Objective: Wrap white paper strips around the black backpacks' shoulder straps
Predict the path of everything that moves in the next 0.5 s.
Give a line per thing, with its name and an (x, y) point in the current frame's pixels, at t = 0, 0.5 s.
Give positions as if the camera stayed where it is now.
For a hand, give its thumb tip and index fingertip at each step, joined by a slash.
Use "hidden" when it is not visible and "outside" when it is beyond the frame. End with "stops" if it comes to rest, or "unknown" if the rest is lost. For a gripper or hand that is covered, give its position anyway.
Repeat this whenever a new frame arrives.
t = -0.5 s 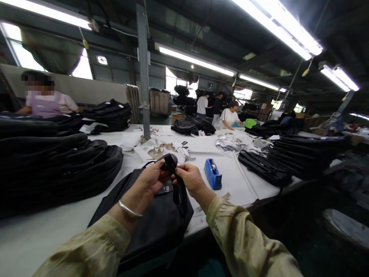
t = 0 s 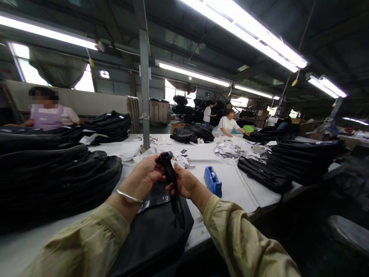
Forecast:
right hand: (172, 162)/(165, 173) (179, 209)/(176, 204)

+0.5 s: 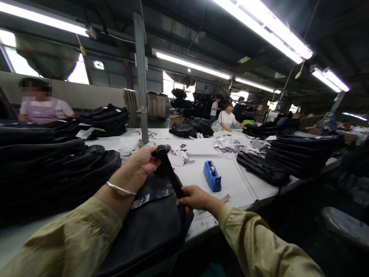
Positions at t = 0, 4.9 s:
white and brown paper strip: (225, 199) (212, 208)
right hand: (179, 203)/(175, 197) (219, 199)/(212, 195)

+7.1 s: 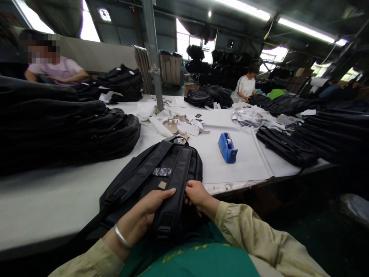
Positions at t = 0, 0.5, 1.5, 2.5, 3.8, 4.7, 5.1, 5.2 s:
white and brown paper strip: (163, 185) (186, 191) (181, 190) (163, 187) (174, 191) (172, 192) (167, 190) (171, 190)
left hand: (178, 191)/(179, 196) (176, 192)/(175, 196) (173, 191)/(173, 196) (170, 188)/(168, 198) (168, 189)/(169, 196) (166, 189)/(167, 198) (167, 188)/(171, 192) (169, 187)/(171, 192)
right hand: (180, 190)/(182, 193) (193, 193)/(194, 192) (184, 185)/(184, 182) (167, 185)/(164, 175) (160, 190)/(163, 187) (163, 189)/(167, 190) (168, 196)/(165, 191) (168, 196)/(168, 188)

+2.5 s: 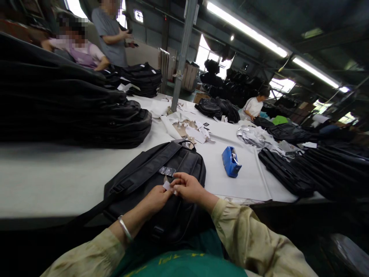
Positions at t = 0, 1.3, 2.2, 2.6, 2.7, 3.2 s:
white and brown paper strip: (170, 186) (178, 193) (177, 194) (172, 190) (176, 191) (177, 191)
right hand: (174, 185)/(172, 174) (166, 188)/(169, 186) (169, 188)/(172, 190) (172, 196)/(171, 191) (173, 196)/(173, 188) (183, 192)/(183, 189)

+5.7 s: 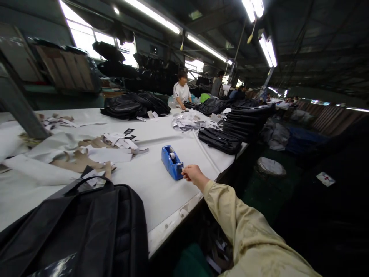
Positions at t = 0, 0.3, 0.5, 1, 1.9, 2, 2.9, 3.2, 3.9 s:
white and brown paper strip: hidden hidden hidden outside outside outside outside outside (112, 270)
piece of clear tape: hidden hidden (175, 181) outside outside outside outside outside hidden
right hand: (184, 171)/(183, 171) (185, 176)/(186, 174) (174, 183)/(174, 183) outside outside outside (138, 260)/(141, 262) outside outside

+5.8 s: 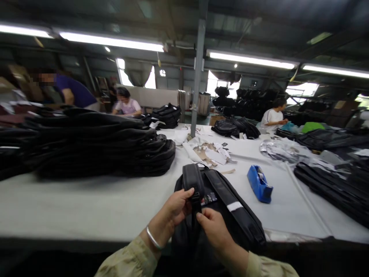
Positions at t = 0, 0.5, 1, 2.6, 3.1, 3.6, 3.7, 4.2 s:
black backpack: (214, 209) (216, 211) (217, 212) hidden hidden (212, 217) (215, 220) (210, 217)
right hand: (195, 213)/(197, 221) (192, 215)/(189, 219) (192, 216)/(192, 223) unknown

